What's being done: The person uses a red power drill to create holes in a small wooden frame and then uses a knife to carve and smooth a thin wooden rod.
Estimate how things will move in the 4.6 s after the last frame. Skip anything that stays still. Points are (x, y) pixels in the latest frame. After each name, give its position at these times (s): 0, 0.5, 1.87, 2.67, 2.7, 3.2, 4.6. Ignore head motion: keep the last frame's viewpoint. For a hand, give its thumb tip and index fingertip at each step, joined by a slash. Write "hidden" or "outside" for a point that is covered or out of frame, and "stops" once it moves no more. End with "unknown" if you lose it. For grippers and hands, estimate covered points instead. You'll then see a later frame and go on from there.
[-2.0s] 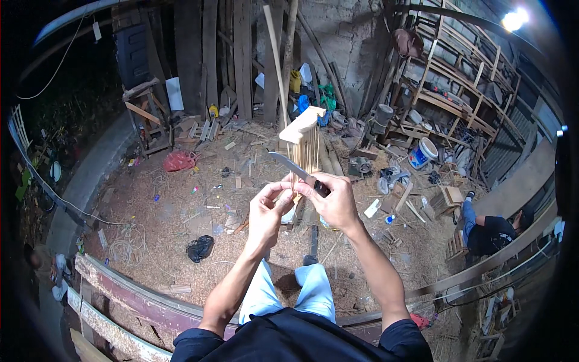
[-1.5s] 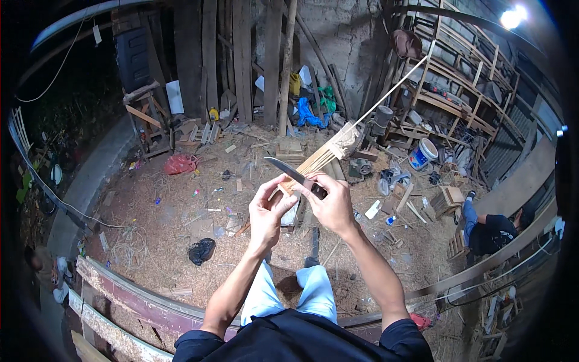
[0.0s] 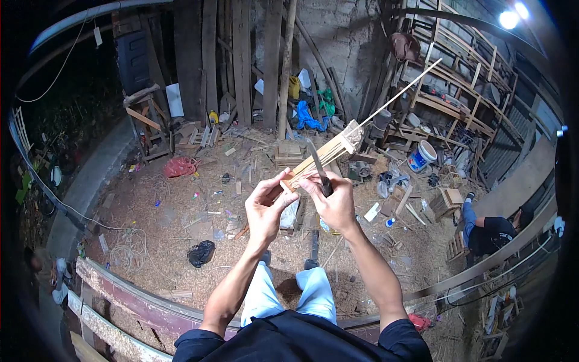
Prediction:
knife with a dark handle: (319, 169) (322, 167) (324, 167) (299, 178) (300, 178) (298, 179) (300, 169)

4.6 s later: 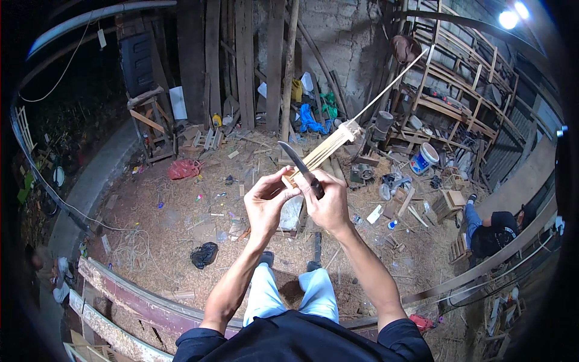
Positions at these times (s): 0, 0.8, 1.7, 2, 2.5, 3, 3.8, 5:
small wooden frame with bars: (322, 153) (314, 157) (281, 141) (281, 139) (271, 143) (287, 147) (284, 144) (266, 142)
knife with a dark handle: (302, 168) (313, 169) (318, 165) (318, 165) (319, 175) (312, 156) (315, 158) (324, 172)
long thin wooden rod: (366, 109) (347, 118) (288, 86) (301, 84) (309, 87) (333, 102) (329, 100) (278, 90)
left hand: (295, 190)/(284, 171) (293, 196)/(285, 178) (291, 187)/(288, 177) (289, 189)/(274, 171) (277, 182)/(273, 170) (283, 188)/(277, 174) (279, 187)/(275, 173) (281, 176)/(281, 167)
right hand: (301, 184)/(304, 178) (299, 185)/(300, 188) (295, 182)/(299, 173) (293, 183)/(296, 173) (297, 180)/(301, 171) (301, 172)/(307, 176) (298, 175)/(304, 179) (301, 176)/(304, 174)

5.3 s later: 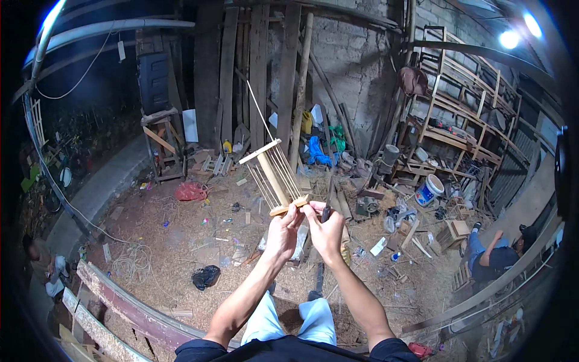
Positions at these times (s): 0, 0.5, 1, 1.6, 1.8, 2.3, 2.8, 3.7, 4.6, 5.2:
small wooden frame with bars: (274, 178) (282, 174) (275, 179) (282, 191) (284, 185) (285, 181) (292, 186) (288, 181) (292, 183) (286, 186)
knife with a dark handle: (327, 205) (329, 197) (317, 190) (314, 179) (325, 181) (342, 190) (321, 183) (320, 178) (321, 171) (312, 178)
long thin wooden rod: (271, 138) (283, 133) (276, 143) (259, 169) (273, 163) (302, 170) (305, 172) (306, 168) (307, 172) (311, 179)
left hand: (292, 206)/(299, 202) (296, 202)/(302, 200) (293, 206)/(302, 205) (261, 178)/(258, 173) (262, 166)/(262, 164) (260, 162)/(247, 144) (267, 163)/(258, 148) (260, 162)/(256, 153) (260, 168)/(255, 155) (255, 176)/(251, 162)
right hand: (306, 207)/(310, 206) (311, 203)/(312, 207) (306, 205)/(307, 205) (315, 199)/(315, 200) (329, 195)/(327, 190) (357, 197)/(349, 189) (346, 190)/(337, 180) (349, 187)/(332, 173) (342, 180)/(337, 176) (335, 185)/(332, 178)

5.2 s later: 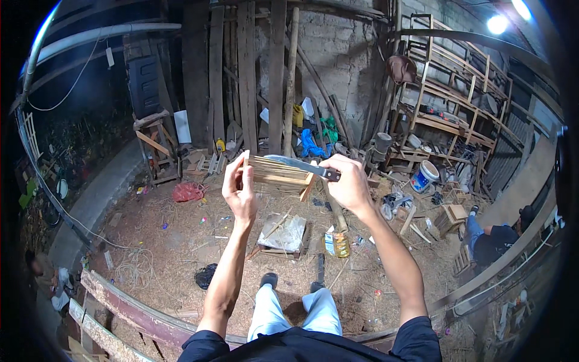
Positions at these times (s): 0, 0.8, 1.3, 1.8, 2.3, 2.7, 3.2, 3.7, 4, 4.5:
small wooden frame with bars: (280, 176) (289, 224) (284, 235) (283, 248) (284, 253) (280, 242) (282, 235) (279, 231) (287, 224) (283, 233)
knife with a dark handle: (304, 167) (292, 206) (315, 216) (299, 232) (289, 239) (299, 231) (296, 228) (307, 231) (313, 221) (299, 225)
long thin wooden rod: (303, 168) (335, 187) (304, 190) (317, 209) (326, 224) (303, 191) (320, 200) (308, 195) (316, 198) (320, 200)
left hand: (248, 168)/(244, 155) (298, 219)/(294, 214) (291, 229)/(285, 223) (290, 237)/(291, 236) (294, 249)/(292, 246) (285, 230)/(286, 231) (289, 230)/(290, 230) (284, 228)/(284, 229) (287, 226)/(286, 228) (290, 227)/(290, 227)
right hand: (327, 172)/(324, 165) (314, 207)/(307, 199) (316, 230)/(321, 216) (308, 244)/(306, 241) (306, 252)/(306, 244) (312, 241)/(312, 233) (312, 237)/(312, 230) (323, 240)/(323, 234) (322, 231)/(319, 233) (314, 235)/(314, 240)

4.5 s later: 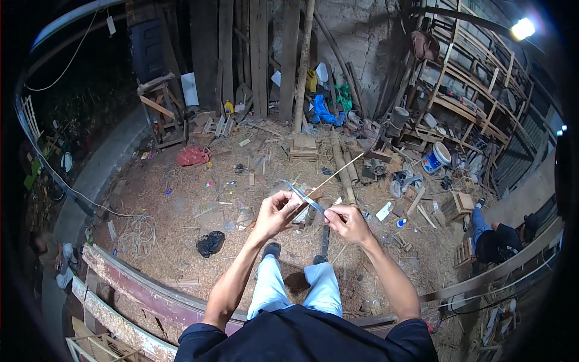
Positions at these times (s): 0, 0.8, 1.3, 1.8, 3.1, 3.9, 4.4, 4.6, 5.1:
small wooden frame with bars: (291, 208) (296, 196) (292, 193) (312, 170) (319, 148) (328, 142) (333, 140) stops
knife with a dark handle: (308, 200) (322, 195) (297, 169) (332, 153) (307, 148) (330, 137) (315, 151) stops
long thin wooden rod: (334, 175) (265, 145) (300, 147) (352, 115) (381, 102) (386, 89) (391, 108) stops
left hand: (299, 202)/(299, 202) (276, 177)/(283, 174) (292, 176)/(295, 173) (296, 190)/(290, 169) (294, 194)/(285, 177) (302, 190)/(292, 171) stops
right hand: (325, 214)/(324, 218) (319, 212)/(322, 211) (296, 190)/(301, 188) (318, 162)/(319, 166) (310, 174)/(316, 173) (322, 168)/(326, 166) (316, 177)/(320, 178) stops

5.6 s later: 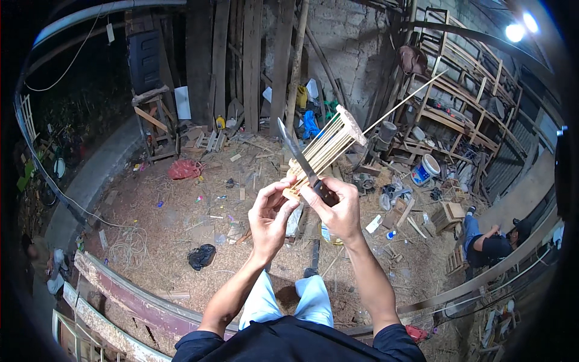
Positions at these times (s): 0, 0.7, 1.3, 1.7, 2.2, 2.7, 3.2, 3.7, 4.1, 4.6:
small wooden frame with bars: (323, 152) (323, 171) (310, 171) (299, 169) (293, 167) (283, 162) (289, 164) (289, 177) (296, 186) (293, 204)
knife with a dark handle: (305, 165) (309, 171) (318, 184) (313, 184) (310, 181) (313, 187) (308, 181) (291, 191) (332, 171) (304, 156)
long thin wooden rod: (378, 121) (373, 144) (327, 142) (312, 141) (306, 132) (297, 124) (291, 116) (284, 136) (309, 138) (318, 138)
left hand: (295, 202)/(285, 184) (290, 202)/(285, 185) (295, 200)/(290, 187) (297, 204)/(287, 190) (297, 204)/(287, 192) (294, 202)/(290, 192) (293, 209)/(283, 200) (287, 197)/(286, 192) (290, 207)/(287, 203) (297, 189)/(295, 186)
right hand: (305, 191)/(309, 189) (301, 192)/(299, 193) (311, 186)/(309, 194) (305, 188)/(306, 195) (301, 190)/(301, 193) (305, 190)/(301, 195) (293, 204)/(294, 199) (289, 218)/(298, 212) (313, 179)/(316, 173) (303, 176)/(304, 172)

